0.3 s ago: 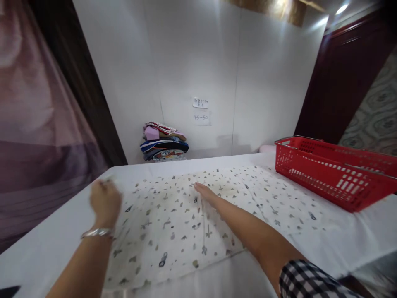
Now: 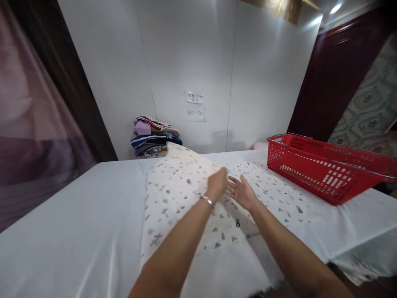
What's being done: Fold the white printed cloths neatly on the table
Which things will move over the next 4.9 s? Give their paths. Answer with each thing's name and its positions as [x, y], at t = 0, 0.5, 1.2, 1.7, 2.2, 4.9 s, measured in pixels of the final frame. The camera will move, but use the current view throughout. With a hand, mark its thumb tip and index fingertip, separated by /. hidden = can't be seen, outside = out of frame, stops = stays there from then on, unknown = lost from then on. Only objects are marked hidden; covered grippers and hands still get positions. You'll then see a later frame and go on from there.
white printed cloth: [198, 199] [220, 196] [237, 188] [238, 193] [239, 193] [206, 123]
left hand: [224, 174]/[225, 175] [247, 214]/[248, 211] [208, 220]/[215, 212] [204, 230]/[215, 220] [201, 236]/[207, 232] unknown
right hand: [238, 175]/[227, 179] [247, 202]/[246, 201] [288, 164]/[286, 164] [308, 199]/[312, 200] [312, 206]/[322, 213] [285, 104]/[286, 102]

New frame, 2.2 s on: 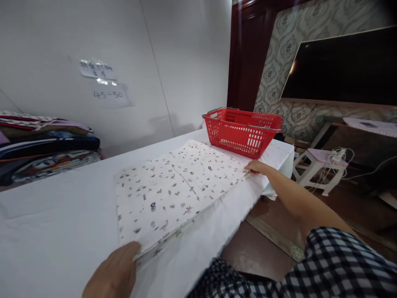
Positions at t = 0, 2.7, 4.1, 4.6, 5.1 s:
white printed cloth: [180, 186] [93, 105] hidden [134, 206] [137, 208]
right hand: [244, 170]/[250, 173] [200, 75]/[200, 72] unknown

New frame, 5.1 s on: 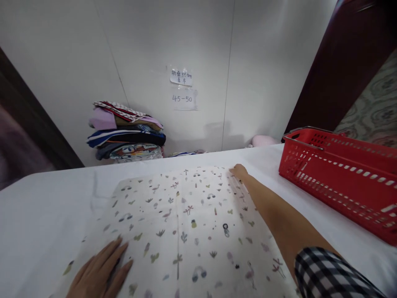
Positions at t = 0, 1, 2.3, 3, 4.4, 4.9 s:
white printed cloth: [180, 223] [185, 224] [185, 220] [185, 220] [182, 223] [179, 234]
right hand: [231, 172]/[233, 173] [233, 168]/[234, 167] [207, 174]/[207, 168] [222, 175]/[224, 169] [291, 259]/[285, 240] [274, 226]/[272, 225]

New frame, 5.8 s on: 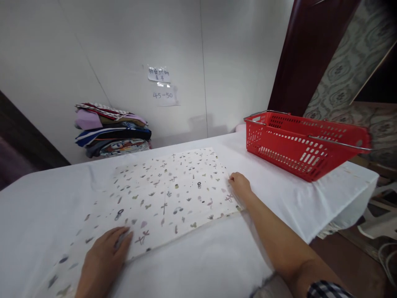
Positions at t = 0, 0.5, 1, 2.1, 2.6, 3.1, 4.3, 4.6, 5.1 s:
left hand: [130, 234]/[128, 231] [129, 236]/[129, 231] [129, 236]/[129, 232] [129, 237]/[131, 231] [128, 237]/[130, 232] [128, 238]/[130, 232] [129, 238]/[131, 232] [130, 237]/[132, 231] [141, 240]/[143, 234]
right hand: [231, 180]/[231, 181] [231, 180]/[231, 180] [233, 176]/[233, 178] [222, 169]/[225, 170] [221, 168]/[225, 170] [223, 166]/[226, 166] [228, 173]/[231, 173] [238, 189]/[241, 190] [250, 196]/[247, 197]

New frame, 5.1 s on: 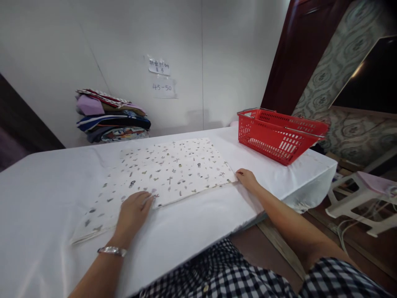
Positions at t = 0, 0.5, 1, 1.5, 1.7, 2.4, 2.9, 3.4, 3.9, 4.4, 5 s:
left hand: [152, 198]/[152, 197] [165, 204]/[165, 198] [178, 200]/[180, 195] [180, 196]/[183, 195] [182, 200]/[184, 197] [176, 195]/[181, 194] [188, 197]/[191, 195] [193, 194]/[196, 195] stops
right hand: [237, 174]/[235, 175] [235, 173]/[233, 174] [217, 187]/[214, 186] [215, 183]/[211, 184] [216, 185]/[212, 186] [214, 186]/[210, 186] [214, 185]/[209, 185] [214, 185]/[209, 185] [212, 190]/[206, 184] [212, 188]/[209, 190] [214, 191]/[212, 193]

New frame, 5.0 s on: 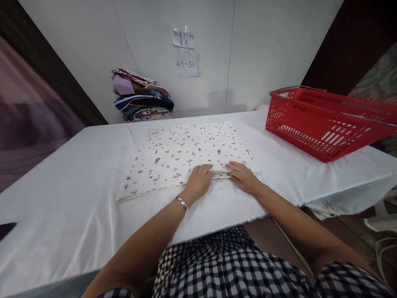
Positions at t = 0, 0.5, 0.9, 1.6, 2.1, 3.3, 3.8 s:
right hand: [232, 177]/[229, 178] [231, 177]/[229, 178] [231, 177]/[229, 177] [265, 169]/[260, 169] [256, 168]/[260, 171] [237, 175]/[233, 174] [227, 181]/[222, 178]

